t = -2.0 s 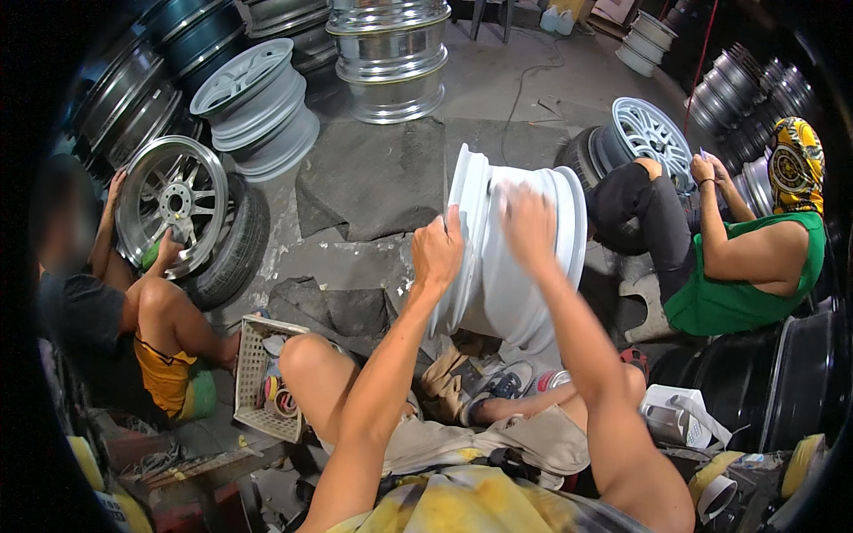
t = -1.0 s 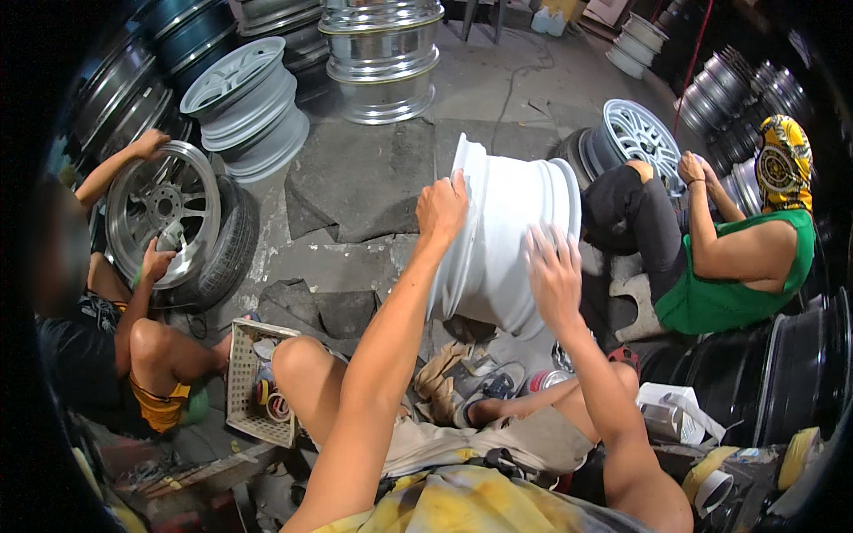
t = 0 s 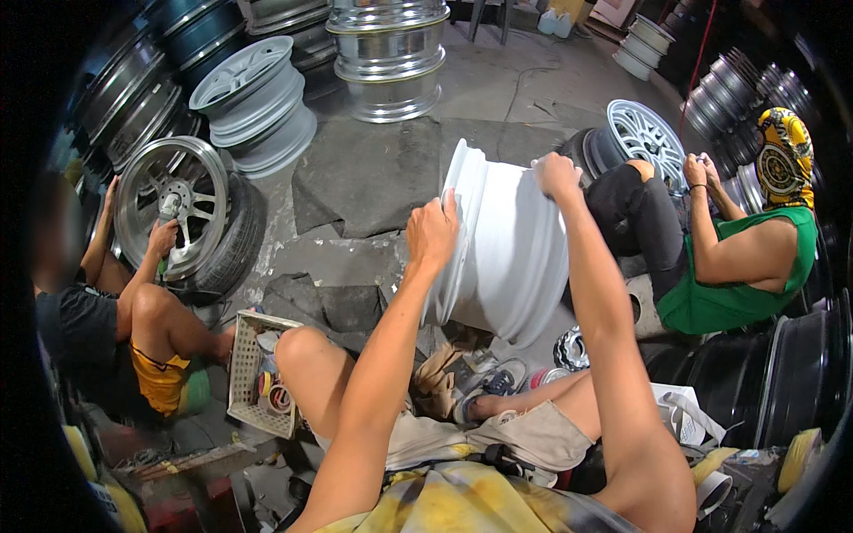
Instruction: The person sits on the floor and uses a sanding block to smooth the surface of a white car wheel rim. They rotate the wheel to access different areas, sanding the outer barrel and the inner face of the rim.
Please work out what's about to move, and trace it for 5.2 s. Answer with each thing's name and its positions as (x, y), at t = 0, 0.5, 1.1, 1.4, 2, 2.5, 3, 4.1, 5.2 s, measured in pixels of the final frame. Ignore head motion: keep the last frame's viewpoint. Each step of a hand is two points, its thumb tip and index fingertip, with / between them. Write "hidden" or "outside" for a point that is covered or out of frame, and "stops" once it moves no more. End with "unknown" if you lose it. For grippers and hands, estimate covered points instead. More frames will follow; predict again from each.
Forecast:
white car wheel rim: (498, 245) (523, 254) (506, 249) (490, 232) (483, 243) (503, 251) (501, 257) (489, 255) (483, 257)
small worn sanding pad: (541, 167) (562, 180) (562, 177) (548, 259) (548, 180) (557, 175) (551, 181) (502, 169) (490, 170)
left hand: (443, 193)/(434, 216) (446, 216)/(438, 237) (448, 199)/(439, 222) (444, 161)/(435, 181) (437, 198)/(431, 219) (447, 215)/(440, 236) (443, 231)/(436, 251) (412, 310)/(417, 318) (439, 280)/(417, 272)
right hand: (526, 167)/(535, 171) (532, 179)/(539, 182) (550, 178)/(559, 183) (543, 260)/(545, 241) (553, 194)/(553, 191) (562, 174)/(557, 176) (553, 185)/(558, 186) (499, 167)/(505, 173) (493, 171)/(497, 174)

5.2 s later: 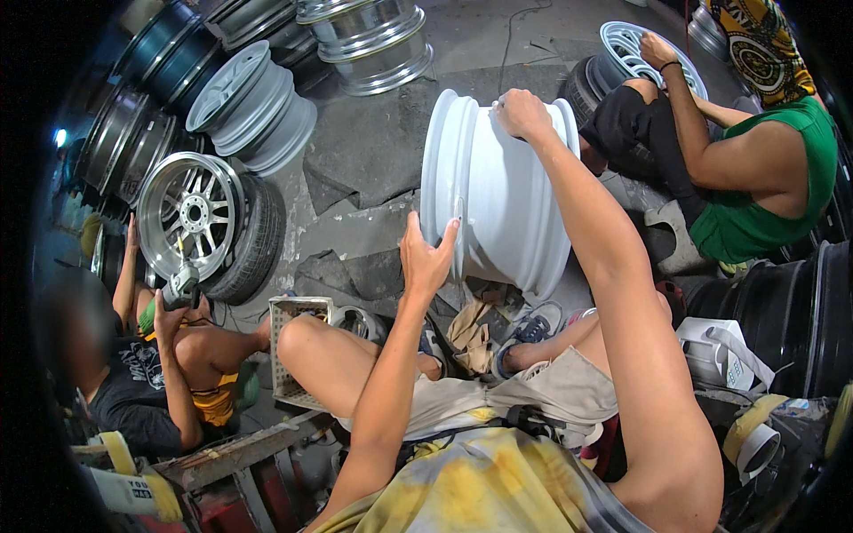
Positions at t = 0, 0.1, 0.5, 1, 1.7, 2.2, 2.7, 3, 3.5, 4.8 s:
white car wheel rim: (500, 193) (502, 194) (508, 192) (522, 189) (518, 181) (510, 184) (505, 160) (510, 159) (517, 165) (512, 169)
small worn sanding pad: (500, 107) (504, 107) (485, 104) (472, 101) (461, 92) (506, 108) (516, 174) (510, 91) (499, 92) (552, 91)
left hand: (455, 221)/(433, 216) (455, 237)/(435, 232) (436, 238)/(443, 252) (430, 213)/(443, 242) (420, 208)/(438, 233) (439, 200)/(446, 220) (443, 120)/(438, 141) (452, 109)/(445, 131) (454, 128)/(448, 148) (447, 136)/(443, 155)
right hand: (502, 106)/(508, 109) (503, 106)/(510, 110) (478, 108)/(483, 111) (459, 104)/(463, 106) (446, 90)/(453, 97) (503, 126)/(504, 120) (528, 197)/(515, 180) (512, 107)/(517, 104) (495, 105)/(500, 100) (546, 102)/(554, 100)

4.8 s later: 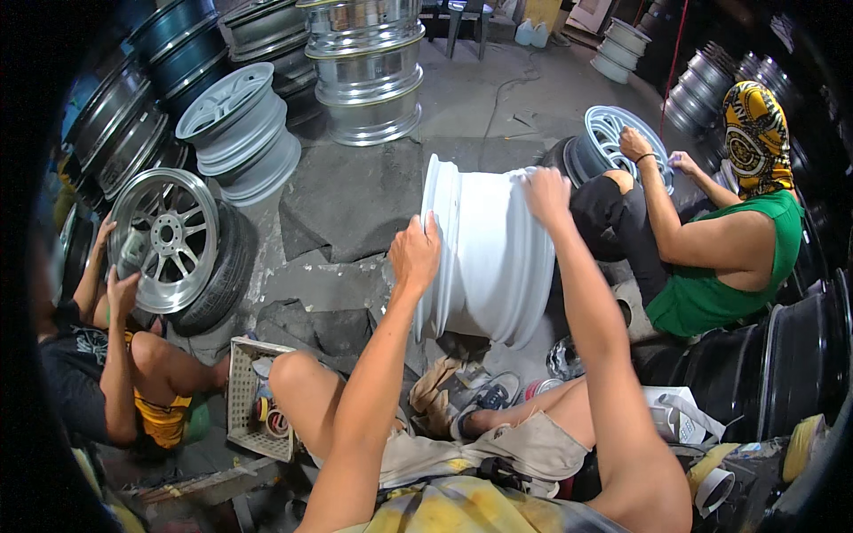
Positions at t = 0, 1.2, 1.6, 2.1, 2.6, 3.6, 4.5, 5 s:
white car wheel rim: (485, 252) (501, 264) (481, 265) (480, 277) (481, 265) (485, 255) stops
small worn sanding pad: (529, 177) (544, 179) (539, 260) (463, 286) (446, 231) (480, 360) (470, 370) (430, 378)
left hand: (430, 215)/(421, 231) (435, 252)/(427, 266) (424, 259)/(420, 276) (417, 240)/(418, 257) (417, 213)/(419, 231) (460, 186)/(421, 185) (463, 168)/(431, 178) (449, 189)/(419, 192)
right hand: (522, 187)/(530, 185) (540, 178)/(540, 173) (539, 273)/(536, 258) (459, 309)/(456, 291) (446, 247)/(445, 232) (473, 358)/(477, 353) (463, 365)/(468, 365) (434, 387)/(435, 381)

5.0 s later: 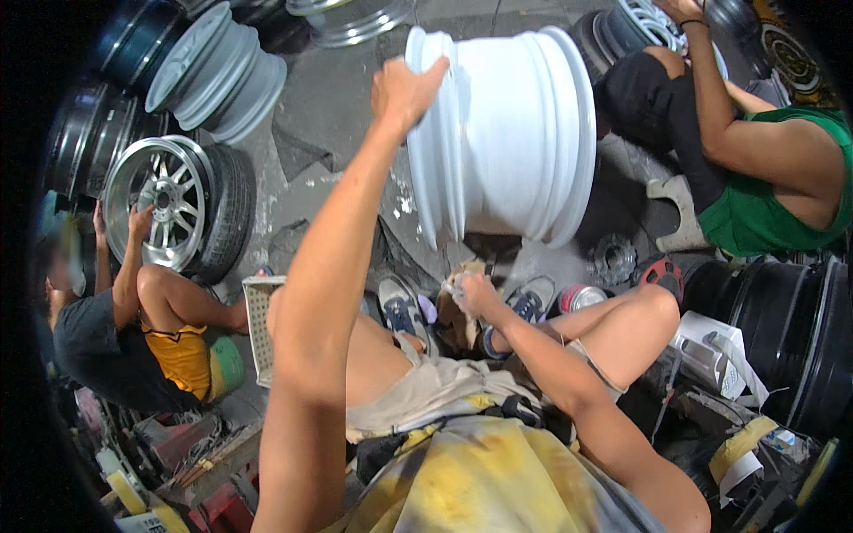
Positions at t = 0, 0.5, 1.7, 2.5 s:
white car wheel rim: (501, 136) (505, 183) (509, 179) (495, 181)
small worn sanding pad: (456, 285) (474, 272) (499, 210) (514, 185)
left hand: (450, 62)/(414, 71) (452, 159)/(431, 154) (445, 115)/(418, 115) (482, 175)/(484, 170)
right hand: (461, 295)/(461, 288) (475, 298)/(487, 280) (492, 198)/(491, 206) (515, 180)/(509, 172)

